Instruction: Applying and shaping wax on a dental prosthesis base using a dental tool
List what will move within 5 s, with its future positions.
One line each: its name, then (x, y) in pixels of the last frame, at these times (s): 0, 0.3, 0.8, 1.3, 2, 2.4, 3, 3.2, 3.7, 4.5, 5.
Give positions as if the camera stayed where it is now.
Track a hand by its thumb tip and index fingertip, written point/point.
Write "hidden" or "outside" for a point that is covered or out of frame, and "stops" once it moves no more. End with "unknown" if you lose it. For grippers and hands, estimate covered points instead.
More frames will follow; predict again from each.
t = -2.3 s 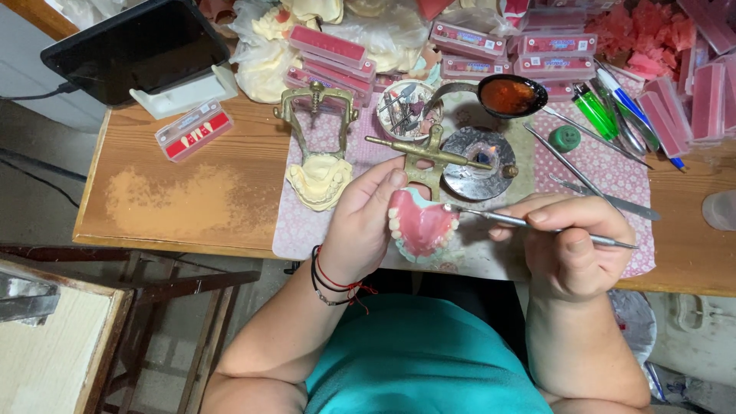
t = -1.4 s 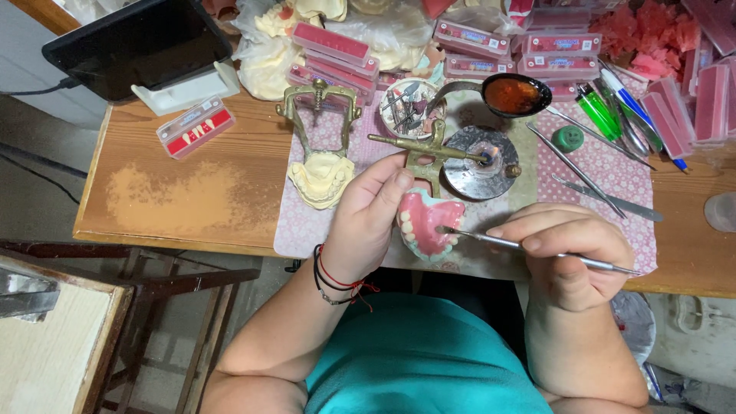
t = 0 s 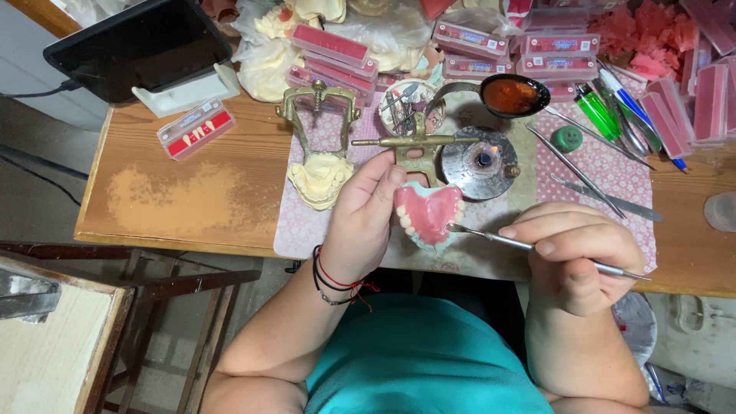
pink wax denture on brass articulator arm: (424, 194) (424, 193) (424, 181) (424, 184) (429, 180) (430, 178) (415, 184) stops
metal dental wax spatula: (549, 251) (571, 231) (573, 174) (574, 176) (576, 175) (576, 176) (605, 136) (614, 150) (527, 217) (520, 218) (527, 223)
left hand: (400, 171)/(418, 160) (397, 170)/(414, 151) (403, 172)/(427, 172) (405, 177)/(428, 167) (410, 181)/(434, 162) (409, 183)/(430, 163) (402, 208)/(412, 174) (406, 208)/(412, 174) (405, 207)/(412, 170) (406, 204)/(406, 162) (406, 204)/(400, 158)
right hand: (576, 266)/(545, 252) (608, 241)/(565, 227) (600, 158)/(567, 162) (598, 160)/(567, 165) (599, 160)/(567, 165) (602, 160)/(568, 165) (619, 122)/(594, 125) (639, 143)/(612, 139) (547, 229)/(524, 208) (535, 227)/(512, 213) (536, 229)/(514, 218)

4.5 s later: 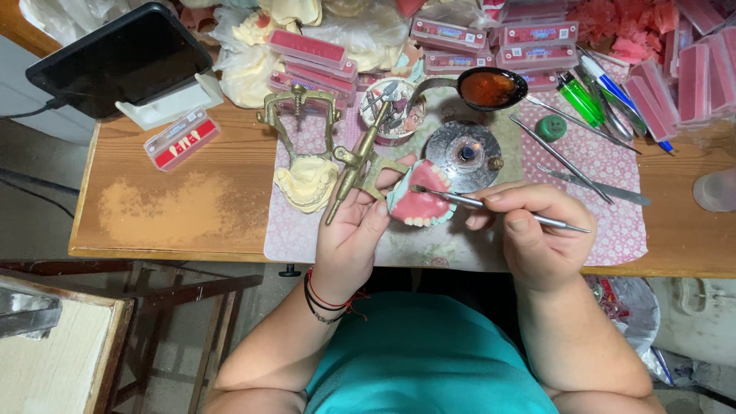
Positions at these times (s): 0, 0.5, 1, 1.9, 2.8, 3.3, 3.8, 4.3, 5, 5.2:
metal dental wax spatula: (500, 209) (507, 214) (513, 223) (516, 227) (569, 138) (527, 216) (527, 212) (530, 221) (509, 218) (507, 225)
right hand: (514, 218)/(493, 205) (515, 220)/(495, 210) (527, 224)/(506, 216) (537, 229)/(512, 223) (578, 131)/(563, 127) (548, 222)/(523, 212) (544, 216)/(525, 205) (552, 224)/(524, 214) (526, 226)/(497, 214) (522, 229)/(494, 220)

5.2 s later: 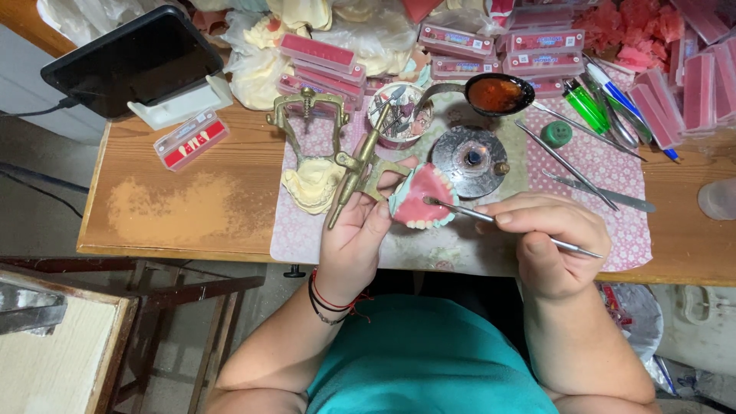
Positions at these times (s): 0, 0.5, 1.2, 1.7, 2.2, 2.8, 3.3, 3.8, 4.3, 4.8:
metal dental wax spatula: (514, 229) (522, 242) (527, 239) (533, 240) (538, 234) (568, 173) (572, 171) (570, 171) (567, 172) (575, 195)
left hand: (389, 205)/(397, 176) (389, 205)/(396, 175) (386, 206)/(396, 188) (383, 205)/(391, 171) (377, 208)/(369, 169) (381, 205)/(371, 164) (398, 203)/(389, 158) (388, 207)/(370, 161) (385, 205)/(372, 156) (386, 204)/(380, 150)
right hand: (529, 234)/(501, 225) (545, 253)/(506, 238) (548, 247)/(514, 236) (552, 245)/(521, 237) (558, 241)/(529, 230) (564, 160)/(554, 160) (586, 160)/(552, 159) (586, 159)/(551, 158) (585, 161)/(551, 161) (599, 188)/(571, 190)

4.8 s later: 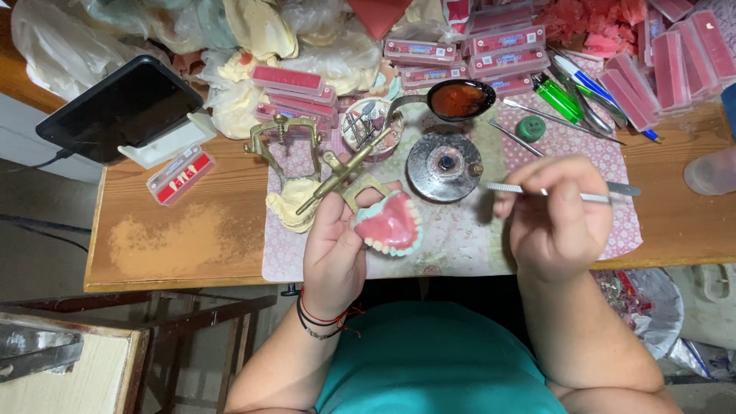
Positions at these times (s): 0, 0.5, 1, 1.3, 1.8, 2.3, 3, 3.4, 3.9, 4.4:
metal dental wax spatula: (538, 192) (505, 242) (509, 242) (513, 242) (520, 239) (506, 242) (507, 232) (536, 173) (528, 174) (526, 173)
left hand: (360, 219)/(351, 168) (361, 222)/(370, 191) (357, 226)/(351, 185) (360, 228)/(347, 186) (357, 228)/(348, 187) (358, 221)/(364, 177) (358, 221)/(359, 184) (358, 217)/(349, 167) (359, 218)/(356, 171) (362, 220)/(370, 182)
right hand: (558, 184)/(535, 188) (520, 251)/(501, 241) (524, 249)/(504, 240) (529, 249)/(507, 241) (533, 246)/(513, 236) (526, 256)/(491, 240) (524, 246)/(492, 228) (531, 158)/(514, 159) (530, 162)/(510, 162) (536, 164)/(514, 163)

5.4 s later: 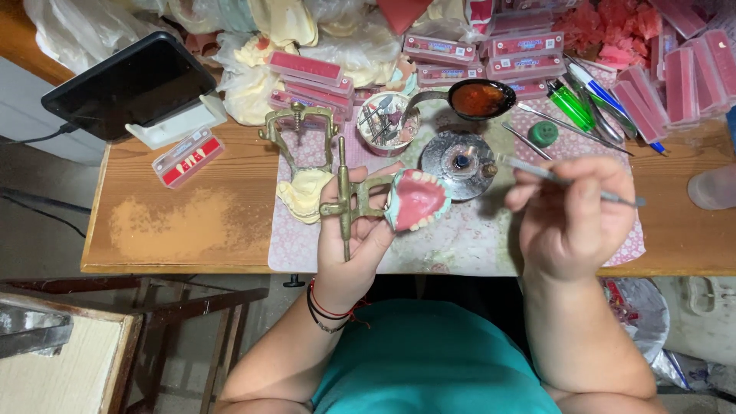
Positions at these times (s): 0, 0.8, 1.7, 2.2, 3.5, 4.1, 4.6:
metal dental wax spatula: (563, 181) (499, 220) (496, 222) (509, 223) (492, 236) (498, 236) (502, 245)
right hand: (582, 178)/(566, 175) (512, 232)/(492, 221) (511, 232)/(491, 219) (527, 230)/(504, 219) (508, 254)/(477, 235) (516, 251)/(484, 234) (523, 256)/(487, 244)

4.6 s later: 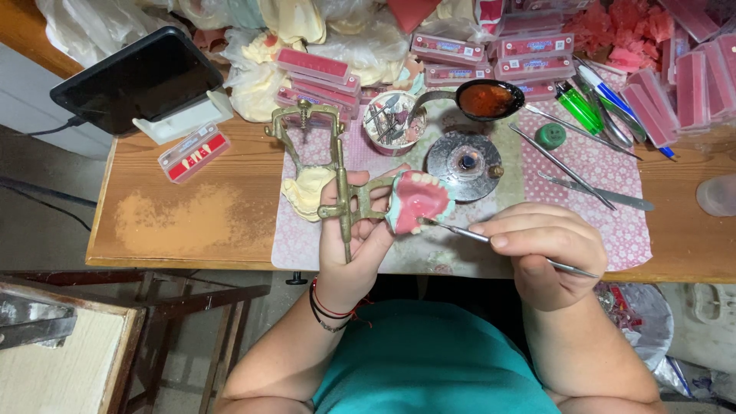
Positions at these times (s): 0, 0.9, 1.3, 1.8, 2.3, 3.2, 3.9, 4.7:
metal dental wax spatula: (509, 247) (520, 245) (520, 246) (523, 246) (533, 238) (582, 157) (524, 220) (535, 216)
left hand: (397, 224)/(368, 181) (397, 223)/(363, 178) (396, 222)/(362, 178) (395, 222)/(361, 178) (396, 222)/(361, 176) (395, 216)/(355, 153) stops
right hand: (532, 259)/(495, 245) (540, 253)/(504, 242) (541, 254)/(506, 244) (542, 253)/(510, 246) (552, 247)/(525, 238) (612, 156)/(587, 150) (550, 228)/(530, 214) (560, 221)/(537, 211)

